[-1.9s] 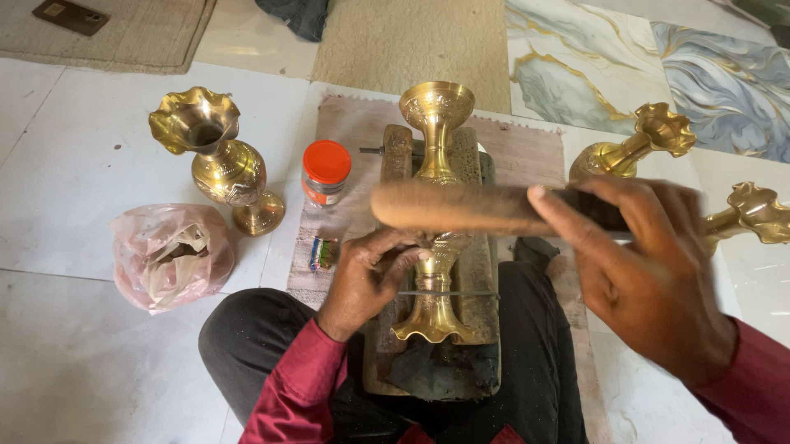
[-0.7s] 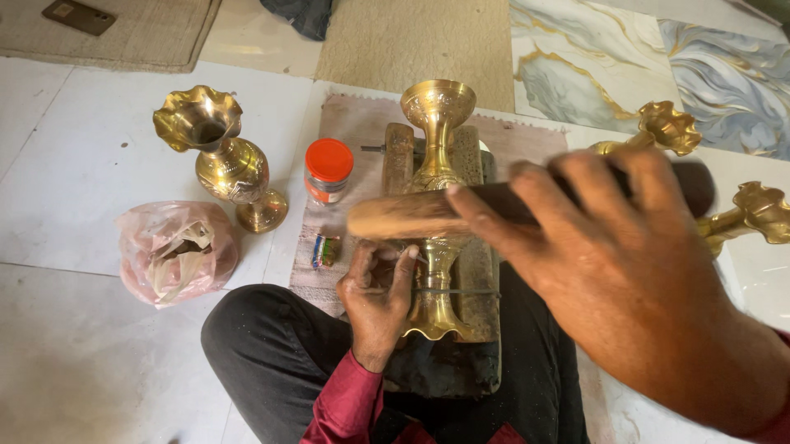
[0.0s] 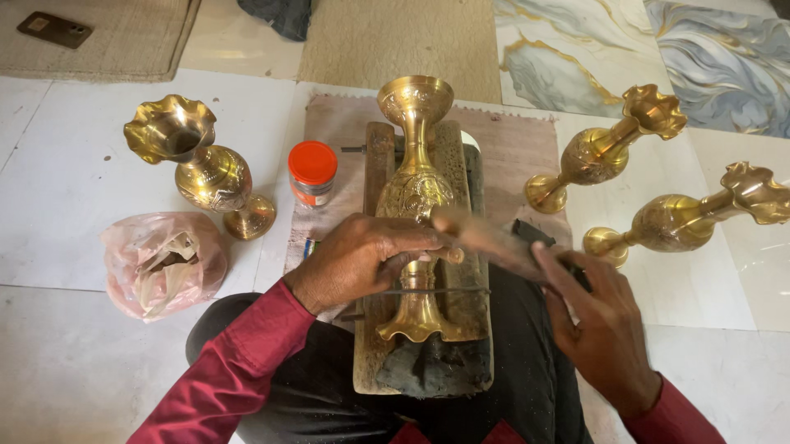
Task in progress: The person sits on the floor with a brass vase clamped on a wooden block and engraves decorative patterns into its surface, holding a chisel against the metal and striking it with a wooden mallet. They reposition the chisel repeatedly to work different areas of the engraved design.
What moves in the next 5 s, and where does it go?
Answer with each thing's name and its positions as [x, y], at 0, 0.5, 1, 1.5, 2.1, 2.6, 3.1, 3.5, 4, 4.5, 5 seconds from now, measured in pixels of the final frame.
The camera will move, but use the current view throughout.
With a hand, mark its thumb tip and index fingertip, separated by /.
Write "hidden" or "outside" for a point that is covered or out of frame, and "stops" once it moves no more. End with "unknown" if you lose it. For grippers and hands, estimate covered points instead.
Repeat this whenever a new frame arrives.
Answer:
wooden mallet: [512, 255] [566, 271] [566, 275] [524, 263] [552, 276] [540, 276] [567, 274] [562, 281] [545, 283] [527, 272] [578, 288]
small engraving chisel: [430, 254] [439, 261] [443, 259] [433, 252] [441, 257] [452, 261] [464, 258] [466, 256] [457, 251] [459, 250] [465, 255]
left hand: [406, 263]/[447, 247] [405, 269]/[453, 253] [411, 273]/[453, 252] [412, 267]/[449, 245] [414, 268]/[452, 247] [429, 264]/[473, 250] [438, 258]/[481, 249] [452, 250]/[480, 246] [426, 258]/[475, 243] [427, 259]/[477, 239] [434, 255]/[484, 241]
right hand: [553, 292]/[545, 247] [570, 300]/[593, 261] [575, 301]/[605, 262] [555, 306]/[557, 258] [571, 308]/[587, 270] [545, 319]/[562, 276] [542, 315]/[574, 279] [553, 319]/[580, 286] [545, 324]/[570, 288] [536, 317]/[550, 276] [552, 326]/[581, 294]

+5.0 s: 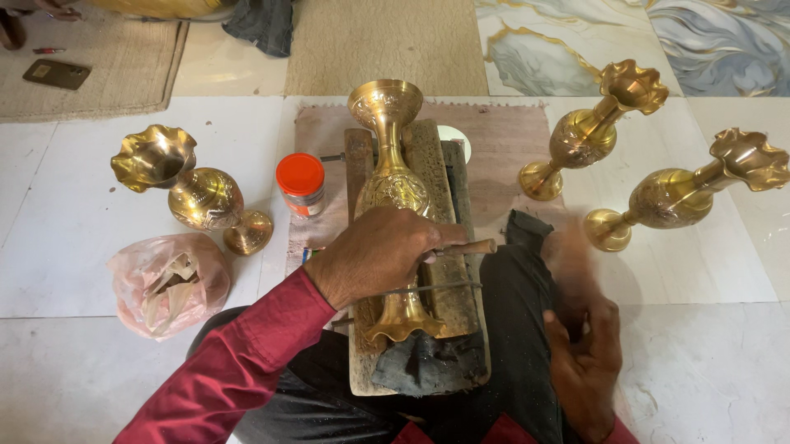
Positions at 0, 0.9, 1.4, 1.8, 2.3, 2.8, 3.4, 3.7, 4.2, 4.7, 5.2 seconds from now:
wooden mallet: [573, 274] [486, 245] [483, 232] [493, 213] [467, 222] [471, 223] [476, 213] [467, 217] [413, 211] [415, 209] [440, 221]
small engraving chisel: [451, 250] [371, 250] [402, 244] [401, 244] [399, 246] [398, 245] [394, 243] [374, 244] [371, 246] [373, 247] [396, 246]
left hand: [421, 254]/[468, 235] [382, 249]/[372, 242] [406, 256]/[410, 221] [397, 256]/[403, 223] [399, 258]/[405, 226] [404, 256]/[412, 222] [398, 248]/[402, 226] [386, 254]/[377, 234] [383, 255]/[379, 233] [385, 255]/[381, 239] [383, 258]/[381, 240]
right hand: [550, 315]/[576, 280] [519, 289]/[513, 241] [530, 273]/[512, 228] [538, 255]/[535, 199] [536, 254]/[513, 209] [534, 255]/[514, 211] [534, 257]/[515, 206] [530, 250]/[484, 204] [502, 237]/[452, 201] [490, 243]/[456, 195] [504, 255]/[476, 202]

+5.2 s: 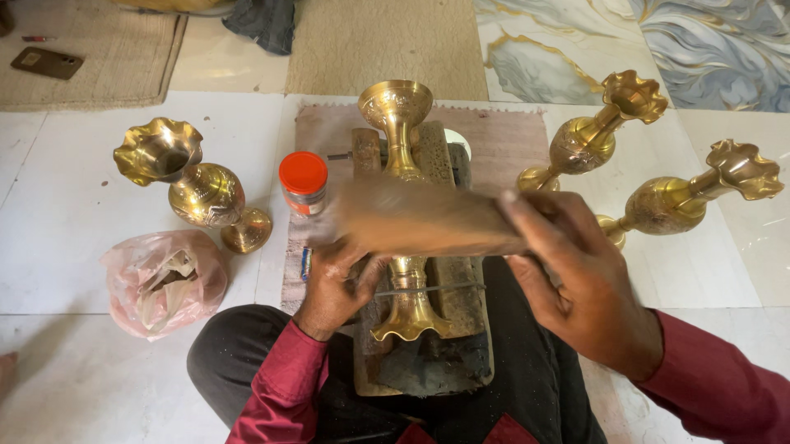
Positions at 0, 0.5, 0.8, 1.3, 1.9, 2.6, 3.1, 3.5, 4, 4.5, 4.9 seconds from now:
wooden mallet: [451, 222] [480, 231] [490, 239] [577, 239] [532, 256] [534, 263] [535, 264] [618, 266] [501, 264] [508, 248] [579, 239]
small engraving chisel: [401, 246] [427, 246] [433, 243] [438, 247] [433, 250] [432, 252] [433, 255] [434, 253] [425, 235] [444, 252] [452, 246]
left hand: [386, 258]/[385, 241] [422, 266]/[443, 241] [430, 267]/[450, 232] [428, 265]/[454, 234] [418, 271]/[454, 239] [421, 270]/[447, 242] [411, 269]/[447, 242] [411, 272]/[450, 246] [428, 260]/[440, 222] [429, 271]/[455, 243] [430, 264]/[461, 232]
right hand: [511, 257]/[490, 204] [516, 274]/[510, 220] [527, 281]/[520, 231] [554, 285]/[578, 229] [565, 293]/[571, 254] [575, 296]/[579, 259] [574, 298]/[595, 263] [580, 304]/[600, 267] [531, 308]/[531, 260] [530, 295]/[531, 243] [550, 291]/[573, 242]

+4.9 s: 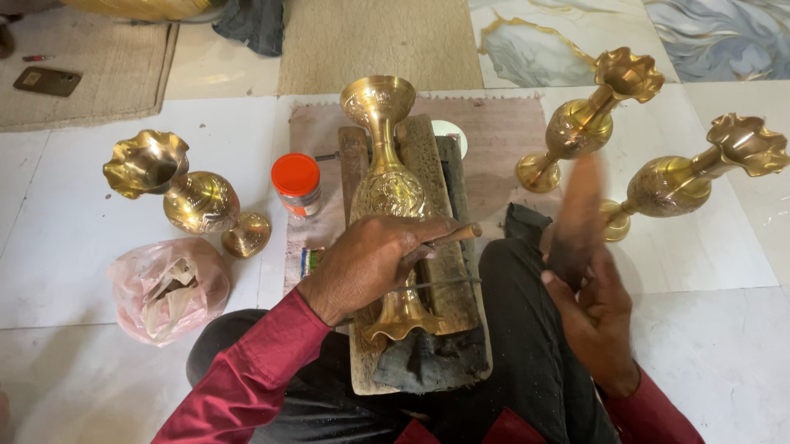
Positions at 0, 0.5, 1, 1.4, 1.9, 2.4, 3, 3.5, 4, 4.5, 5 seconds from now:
wooden mallet: [576, 224] [561, 243] [542, 251] [532, 249] [499, 270] [536, 272] [539, 268] [569, 249] [603, 261] [506, 254] [573, 219]
small engraving chisel: [444, 239] [448, 237] [449, 238] [438, 234] [453, 253] [461, 254] [450, 251] [434, 254] [432, 252] [431, 237] [431, 236]
left hand: [423, 259]/[453, 225] [432, 257]/[460, 224] [434, 259]/[463, 225] [433, 253]/[459, 220] [418, 244]/[471, 246] [416, 249]/[476, 243] [431, 254]/[464, 242] [415, 266]/[450, 243] [408, 267]/[444, 242] [427, 259]/[449, 222] [424, 257]/[439, 222]
right hand: [549, 280]/[569, 228] [556, 281]/[578, 233] [556, 286]/[577, 242] [544, 298]/[553, 245] [507, 315]/[512, 265] [536, 312]/[562, 278] [533, 311]/[549, 265] [549, 285]/[572, 249] [565, 291]/[580, 255] [529, 295]/[526, 247] [563, 272]/[581, 214]

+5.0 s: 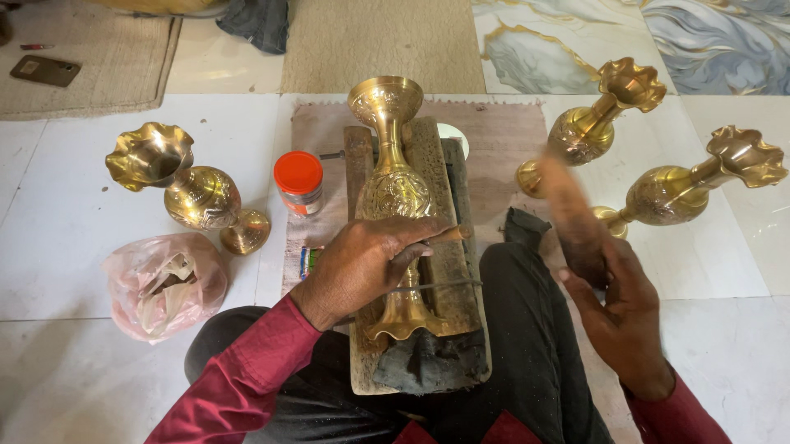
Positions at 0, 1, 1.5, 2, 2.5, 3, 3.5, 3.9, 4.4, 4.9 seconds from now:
wooden mallet: [575, 224] [539, 243] [555, 244] [593, 241] [537, 250] [508, 226] [523, 211] [544, 201] [516, 224] [519, 228]
small engraving chisel: [434, 238] [434, 239] [435, 238] [440, 238] [429, 240] [402, 237] [405, 236] [405, 237] [398, 245] [400, 243]
left hand: [427, 258]/[443, 224] [427, 261]/[447, 225] [429, 258]/[454, 222] [419, 262]/[458, 226] [408, 258]/[444, 233] [399, 257]/[411, 227] [407, 257]/[413, 224] [406, 257]/[417, 225] [406, 257]/[417, 228] [397, 259]/[413, 229]
right hand: [563, 277]/[583, 220] [575, 280]/[586, 233] [576, 281]/[592, 238] [570, 280]/[593, 238] [558, 289]/[562, 241] [555, 250]/[534, 210] [574, 240]/[561, 186] [575, 245]/[560, 193] [578, 247]/[563, 200] [576, 247]/[559, 210]

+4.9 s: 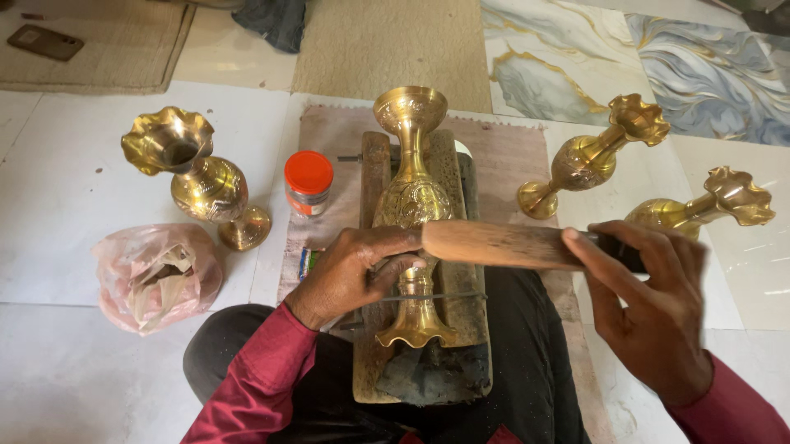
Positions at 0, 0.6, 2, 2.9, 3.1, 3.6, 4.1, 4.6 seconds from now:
wooden mallet: [531, 247] [529, 252] [486, 371] [526, 240] [554, 223] [565, 221] [547, 230] [566, 214]
small engraving chisel: [410, 252] [408, 252] [344, 269] [427, 244] [429, 242] [433, 239] [427, 241] [423, 244]
left hand: [405, 268]/[424, 239] [401, 266]/[427, 235] [364, 275]/[347, 255] [427, 264]/[443, 229] [431, 262]/[442, 226] [429, 262]/[443, 224] [425, 262]/[440, 227] [428, 264]/[439, 234]
right hand: [583, 269]/[573, 232] [585, 275]/[591, 236] [461, 349]/[474, 327] [552, 286]/[558, 229] [567, 282]/[578, 220] [565, 275]/[574, 217] [566, 278]/[566, 218] [576, 271]/[579, 211]

